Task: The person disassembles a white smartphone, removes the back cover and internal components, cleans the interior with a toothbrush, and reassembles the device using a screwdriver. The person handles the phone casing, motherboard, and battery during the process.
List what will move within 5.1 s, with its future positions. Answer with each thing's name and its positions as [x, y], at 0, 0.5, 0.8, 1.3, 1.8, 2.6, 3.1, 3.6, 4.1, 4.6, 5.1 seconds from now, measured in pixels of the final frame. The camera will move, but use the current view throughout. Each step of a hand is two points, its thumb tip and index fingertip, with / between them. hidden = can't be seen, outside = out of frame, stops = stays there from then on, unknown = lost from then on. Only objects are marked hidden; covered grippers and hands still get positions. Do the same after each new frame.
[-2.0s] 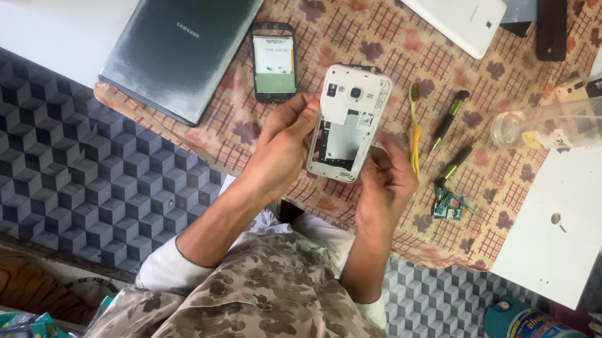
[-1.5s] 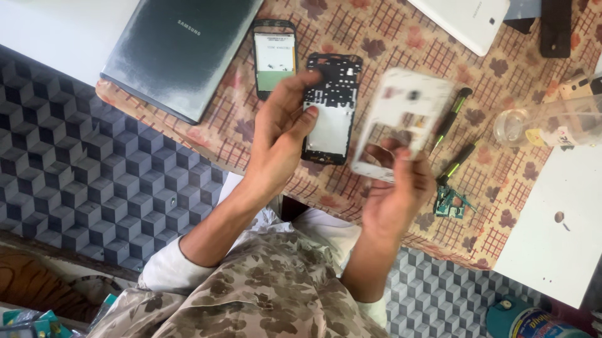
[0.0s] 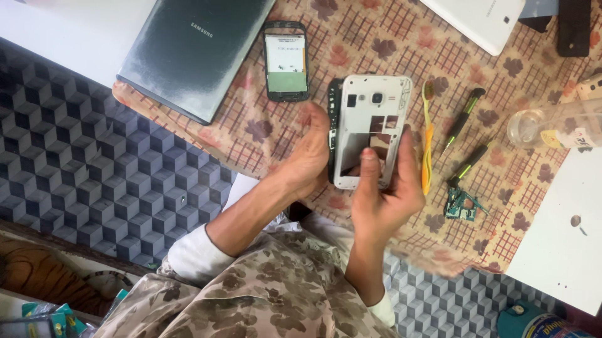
white phone housing frame: [373, 132] [356, 152] [377, 121] [363, 139] [351, 135] [400, 159] [364, 151] [351, 168] [343, 164] [366, 161] [357, 161]
black phone chassis: [338, 130] [340, 134] [349, 138] [363, 148] [347, 151] [369, 160] [364, 152] [351, 168] [343, 164] [366, 161] [357, 161]
left hand: [312, 107]/[378, 113] [354, 131]/[353, 110] [361, 118]/[354, 111] [317, 103]/[380, 95] [327, 99]/[356, 94] [359, 130]/[373, 91] [347, 153]/[358, 82] [365, 133]/[369, 112] [349, 110]/[359, 105] [332, 130]/[339, 131] [339, 147]/[330, 124]
right hand: [368, 149]/[404, 129] [371, 161]/[375, 128] [379, 165]/[385, 133] [333, 171]/[352, 139] [357, 167]/[379, 143] [366, 188]/[359, 166] [363, 178]/[393, 151] [372, 177]/[374, 170] [365, 183]/[369, 157] [399, 167]/[418, 155] [472, 216]/[485, 208]

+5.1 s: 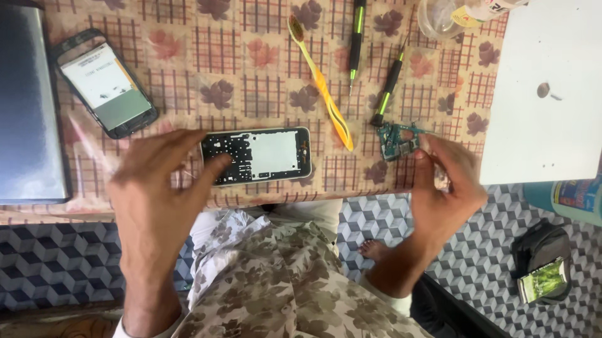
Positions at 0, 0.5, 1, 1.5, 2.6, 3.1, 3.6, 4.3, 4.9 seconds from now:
white phone housing frame: [256, 156] [249, 163] [250, 165] [250, 158] [253, 133] [263, 158] [261, 167] [245, 122] [238, 109]
black phone chassis: [256, 156] [253, 161] [257, 163] [257, 160] [258, 125] [276, 156] [276, 163] [265, 158] [265, 158]
green motherboard with metal shields: [398, 143] [397, 144] [369, 153] [323, 153] [281, 187] [307, 189] [293, 164] [332, 129] [268, 162]
narrow L-shaped green circuit board: [406, 130] [389, 135] [360, 147] [321, 154] [277, 193] [302, 196] [287, 172] [326, 130] [266, 164]
left hand: [222, 154]/[200, 132] [230, 195]/[205, 137] [213, 186]/[178, 149] [206, 183]/[186, 159] [205, 161]/[199, 140] [221, 174]/[216, 163] [234, 192]/[217, 133] [203, 116]/[205, 109] [219, 140]/[193, 111]
right hand: [421, 144]/[428, 132] [388, 160]/[405, 133] [366, 159]/[374, 137] [330, 159]/[342, 155] [293, 190]/[300, 193] [316, 198]/[316, 194] [297, 171]/[297, 162] [340, 135]/[348, 114] [289, 166]/[289, 149]

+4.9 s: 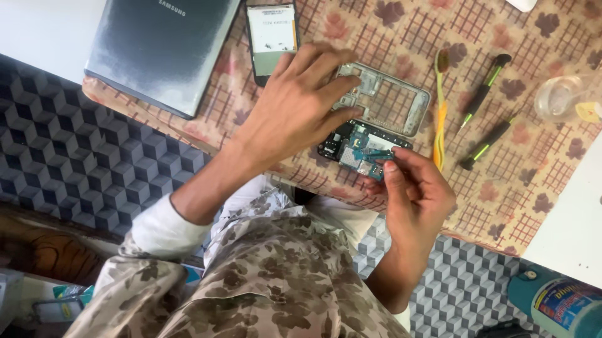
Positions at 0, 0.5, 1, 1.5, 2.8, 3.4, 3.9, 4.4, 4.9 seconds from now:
white phone housing frame: [381, 99] [390, 87] stops
green motherboard with metal shields: [367, 155] [345, 142] [344, 150] [358, 144] [349, 145] [349, 139] [334, 151] [344, 153] [338, 124]
narrow L-shaped green circuit board: [376, 154] [360, 138] [412, 140] [438, 167] [446, 163] [443, 165] [445, 168] [438, 167] [397, 159]
left hand: [350, 116]/[349, 83] [331, 154]/[343, 109] [337, 157]/[339, 130] [355, 156]/[346, 133] [342, 148]/[340, 124] [333, 148]/[329, 129] [325, 159]/[323, 122] [330, 173]/[332, 141] [336, 143]/[332, 98]
right hand: [391, 165]/[395, 151] [372, 153]/[387, 140] [429, 157]/[447, 137] [427, 187]/[452, 154] [444, 178]/[446, 172] [442, 183]/[444, 175] [441, 183]/[447, 177] [432, 183]/[439, 176] [394, 177]/[404, 165]

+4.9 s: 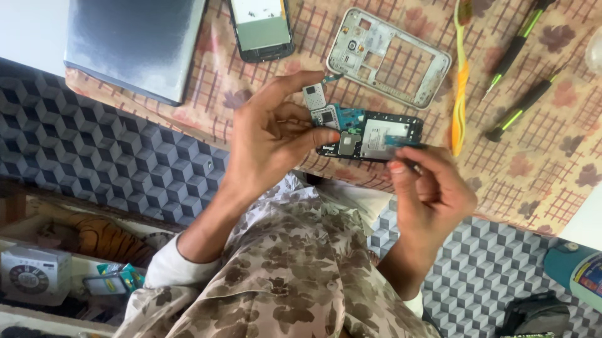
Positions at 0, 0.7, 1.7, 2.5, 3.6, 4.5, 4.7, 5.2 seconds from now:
green motherboard with metal shields: [329, 108] [338, 126] [349, 131] [333, 112] [330, 141] [282, 110] [289, 112] [309, 137]
narrow L-shaped green circuit board: [401, 143] [422, 146] [442, 167] [478, 165] [482, 165] [476, 162] stops
left hand: [329, 129]/[320, 78] [319, 146]/[331, 148] [347, 121]/[383, 56] [338, 116]/[352, 97] [328, 148]/[322, 115] [251, 97]/[284, 105] [257, 98]/[298, 101] [297, 124]/[301, 124]
right hand: [397, 164]/[408, 150] [415, 162]/[426, 153] [411, 178]/[433, 170] [457, 174]/[465, 171] [464, 177]/[469, 177] [462, 174]/[470, 173] stops

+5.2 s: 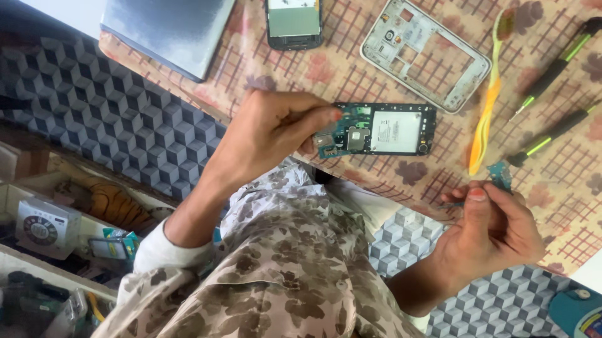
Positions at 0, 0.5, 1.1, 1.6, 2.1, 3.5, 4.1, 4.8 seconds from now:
green motherboard with metal shields: [334, 131] [347, 127] [344, 130] [389, 126] [381, 129] [359, 125] [356, 120] [372, 124]
narrow L-shaped green circuit board: [498, 177] [506, 185] [459, 157] [422, 120] [369, 168] [468, 161] [449, 132] [416, 159]
left hand: [324, 115]/[327, 118] [346, 152]/[341, 102] [333, 157]/[349, 111] [344, 127]/[364, 62] [365, 98]/[376, 91] [357, 155]/[354, 51] [348, 148]/[373, 46] [370, 146]/[413, 71]
right hand: [481, 190]/[489, 189] [484, 194]/[492, 196] [444, 167]/[451, 164] [397, 140]/[413, 133] [379, 167]/[388, 160] [472, 161]/[490, 152] [439, 139]/[474, 125] [427, 157]/[426, 152]

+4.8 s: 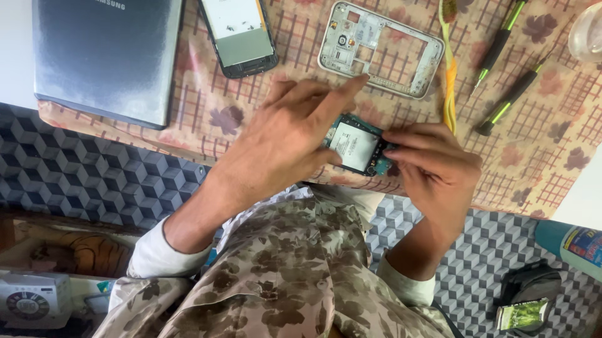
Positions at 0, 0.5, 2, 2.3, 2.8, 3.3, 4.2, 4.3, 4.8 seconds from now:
white phone housing frame: [381, 50] [381, 50] [381, 50] [381, 50] [381, 50] [381, 50] [373, 51] [370, 54] [479, 77]
black phone chassis: [346, 142] [346, 145] [350, 142] [349, 141] [351, 139] [349, 140] [339, 141] [332, 144] [343, 145]
green motherboard with metal shields: [332, 131] [323, 139] [330, 118] hidden hidden hidden hidden [310, 144] hidden
narrow L-shaped green circuit board: [384, 155] [383, 155] [381, 144] [382, 143] [384, 138] [383, 137] [379, 140] [374, 143] [373, 141]
left hand: [336, 151]/[359, 76] [336, 169]/[344, 73] [351, 170]/[355, 122] [343, 170]/[347, 128] [345, 166]/[349, 125] [351, 173]/[350, 119] [333, 167]/[338, 112] [331, 175]/[327, 100] [354, 178]/[355, 105]
right hand: [393, 151]/[390, 147] [398, 153]/[389, 147] [389, 156]/[406, 107] [394, 150]/[403, 109] [384, 154]/[395, 111] [381, 156]/[392, 112] [391, 97]/[388, 83] [404, 95]/[402, 88] [538, 102]/[532, 87]

